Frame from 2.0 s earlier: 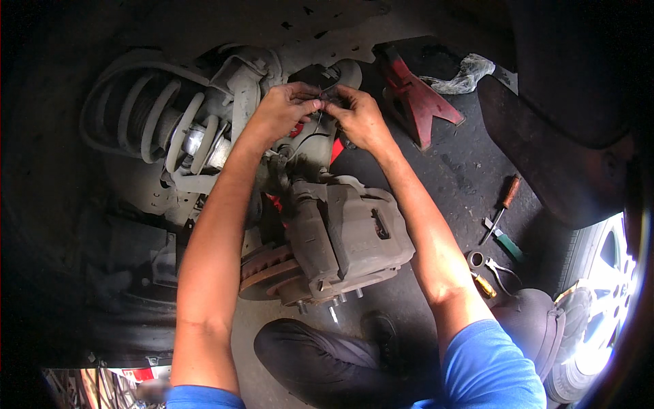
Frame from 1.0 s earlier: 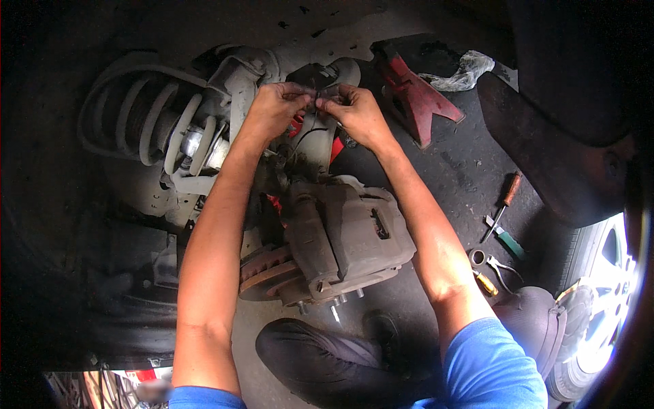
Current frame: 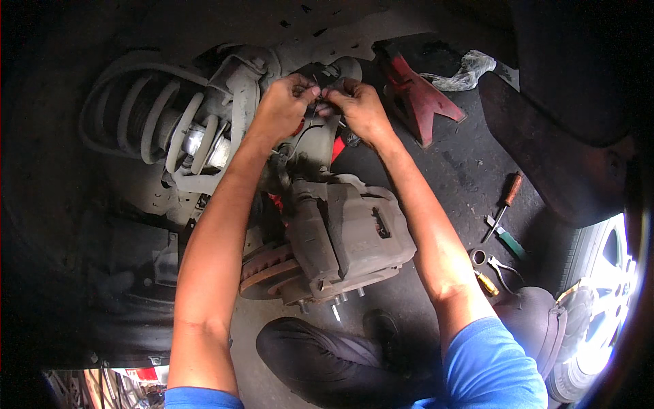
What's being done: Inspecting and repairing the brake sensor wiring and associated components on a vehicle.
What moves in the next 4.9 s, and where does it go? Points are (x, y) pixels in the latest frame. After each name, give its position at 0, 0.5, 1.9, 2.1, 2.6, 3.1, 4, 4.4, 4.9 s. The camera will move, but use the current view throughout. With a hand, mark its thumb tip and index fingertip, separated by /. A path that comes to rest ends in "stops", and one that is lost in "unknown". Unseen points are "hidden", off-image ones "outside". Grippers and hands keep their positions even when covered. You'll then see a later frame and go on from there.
left hand: (318, 89)/(312, 87) (317, 89)/(313, 90) (312, 88)/(310, 87) (315, 90)/(313, 85) (316, 93)/(312, 98) (305, 83)/(312, 94) (307, 86)/(310, 90) stops
right hand: (324, 89)/(321, 93) (321, 90)/(319, 90) (317, 101)/(327, 92) (318, 100)/(327, 91) (318, 95)/(321, 93) (320, 91)/(321, 89) stops

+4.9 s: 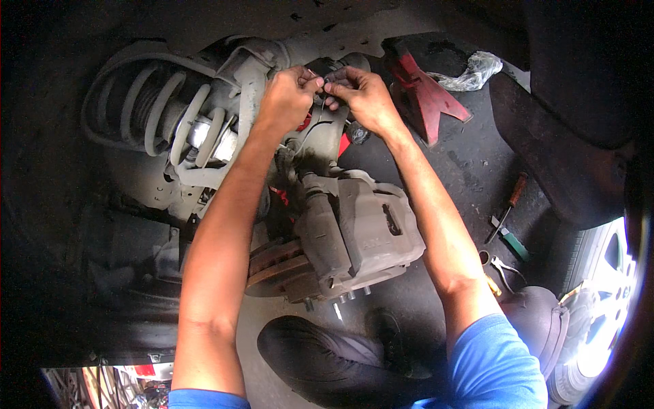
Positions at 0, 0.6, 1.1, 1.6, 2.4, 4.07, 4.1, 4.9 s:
left hand: (320, 79)/(313, 82) (322, 84)/(317, 84) (320, 82)/(319, 84) (320, 84)/(319, 85) (326, 92)/(324, 90) (324, 91)/(320, 96) (324, 89)/(320, 95) (322, 86)/(318, 88)
right hand: (326, 84)/(322, 84) (326, 83)/(324, 85) (325, 84)/(326, 88) (327, 86)/(329, 89) (332, 93)/(334, 94) (324, 94)/(330, 92) (325, 93)/(331, 91) (326, 88)/(323, 95)

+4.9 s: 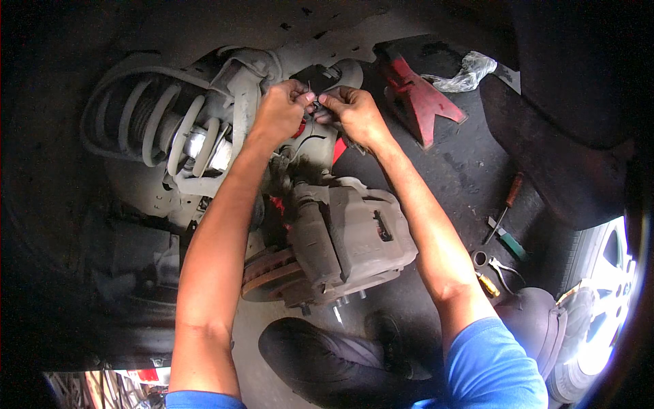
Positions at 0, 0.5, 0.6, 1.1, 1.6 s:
right hand: (318, 96)/(315, 103) (319, 96)/(318, 97) (318, 97)/(318, 96) (316, 101)/(315, 87) (317, 99)/(314, 96)

